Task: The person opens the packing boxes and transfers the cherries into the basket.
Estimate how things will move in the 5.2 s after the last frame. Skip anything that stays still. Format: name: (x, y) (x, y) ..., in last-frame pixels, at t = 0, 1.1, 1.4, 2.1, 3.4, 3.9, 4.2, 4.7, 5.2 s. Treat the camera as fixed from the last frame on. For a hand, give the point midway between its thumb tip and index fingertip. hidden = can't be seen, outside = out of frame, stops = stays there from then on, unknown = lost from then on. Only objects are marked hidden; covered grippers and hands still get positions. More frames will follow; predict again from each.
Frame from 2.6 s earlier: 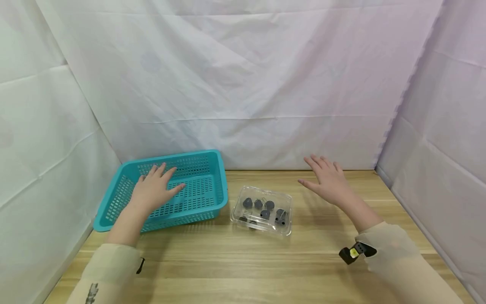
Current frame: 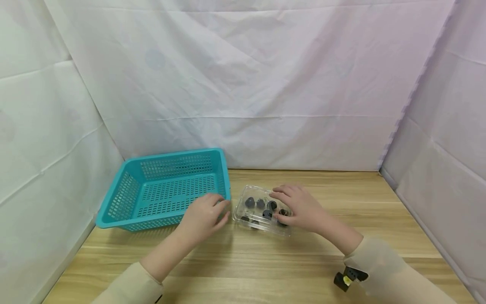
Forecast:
clear plastic clamshell box of cherries: (264, 210) (264, 210) (264, 210) (265, 210) (268, 208) (270, 207) (270, 206) stops
left hand: (229, 209) (234, 223) (233, 223) (236, 219) (239, 215) (240, 212) (242, 209) (243, 204) (245, 199)
right hand: (271, 206) (271, 225) (272, 226) (276, 228) (282, 227) (282, 225) (282, 223) (279, 222) (278, 220)

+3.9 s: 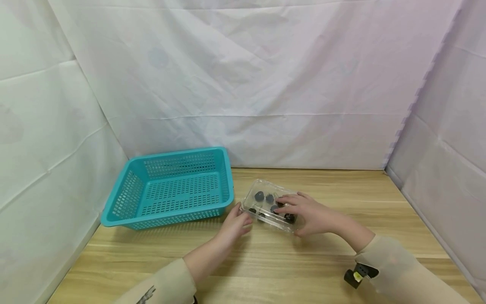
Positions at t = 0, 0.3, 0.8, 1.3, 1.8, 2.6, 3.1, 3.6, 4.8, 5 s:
clear plastic clamshell box of cherries: (273, 206) (274, 205) (274, 203) (274, 201) (275, 201) (275, 198) (274, 194) (275, 191) (279, 191) (280, 191)
left hand: (244, 211) (245, 208) (246, 204) (248, 199) (247, 196) (252, 196) (260, 204) (264, 200) stops
right hand: (286, 225) (286, 223) (283, 221) (282, 219) (281, 218) (281, 214) (282, 208) (282, 203) (286, 197) (287, 198)

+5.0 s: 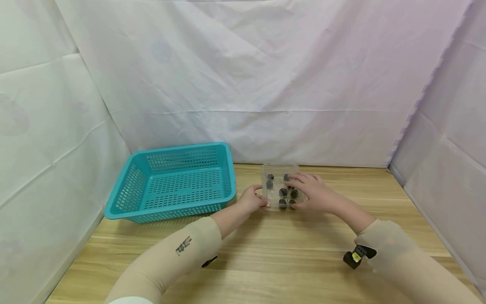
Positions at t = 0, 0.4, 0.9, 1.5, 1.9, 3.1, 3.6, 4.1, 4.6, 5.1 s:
clear plastic clamshell box of cherries: (282, 187) (283, 190) (284, 193) (286, 197) (286, 197) (285, 196) (284, 194) (283, 193) stops
left hand: (265, 195) (263, 197) (262, 197) (261, 195) (260, 195) (258, 194) (256, 193) (256, 191) (255, 188) (256, 186)
right hand: (289, 195) (291, 198) (295, 199) (297, 203) (297, 204) (295, 202) (295, 200) (294, 199) (293, 198) (292, 195)

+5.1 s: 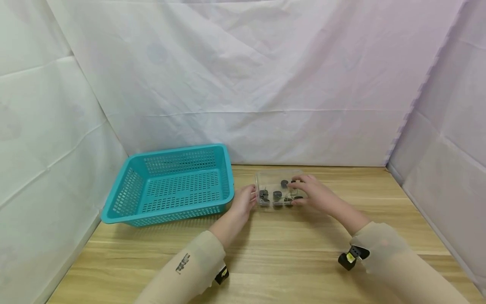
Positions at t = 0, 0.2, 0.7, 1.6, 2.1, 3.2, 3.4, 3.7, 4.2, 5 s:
right hand: (290, 195) (290, 195) (290, 193) (289, 192) (288, 192) (284, 190) (282, 190) (274, 190) (259, 196) (260, 198)

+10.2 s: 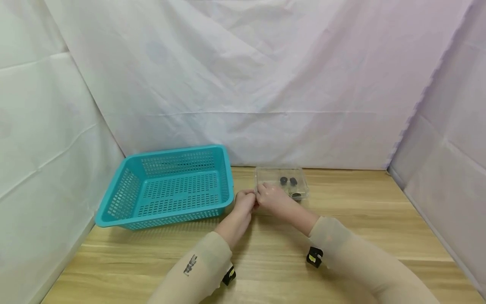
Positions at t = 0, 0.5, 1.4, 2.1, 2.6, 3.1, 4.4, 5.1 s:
clear plastic clamshell box of cherries: (280, 186) (280, 185) (278, 186) (276, 185) (276, 185) (276, 185) (272, 184) (268, 183)
left hand: (258, 195) (258, 194) (256, 194) (252, 195) (252, 195) (256, 199) (268, 201) (275, 201)
right hand: (260, 196) (259, 197) (264, 195) (287, 190) (294, 193) (299, 195) (292, 197) (291, 200)

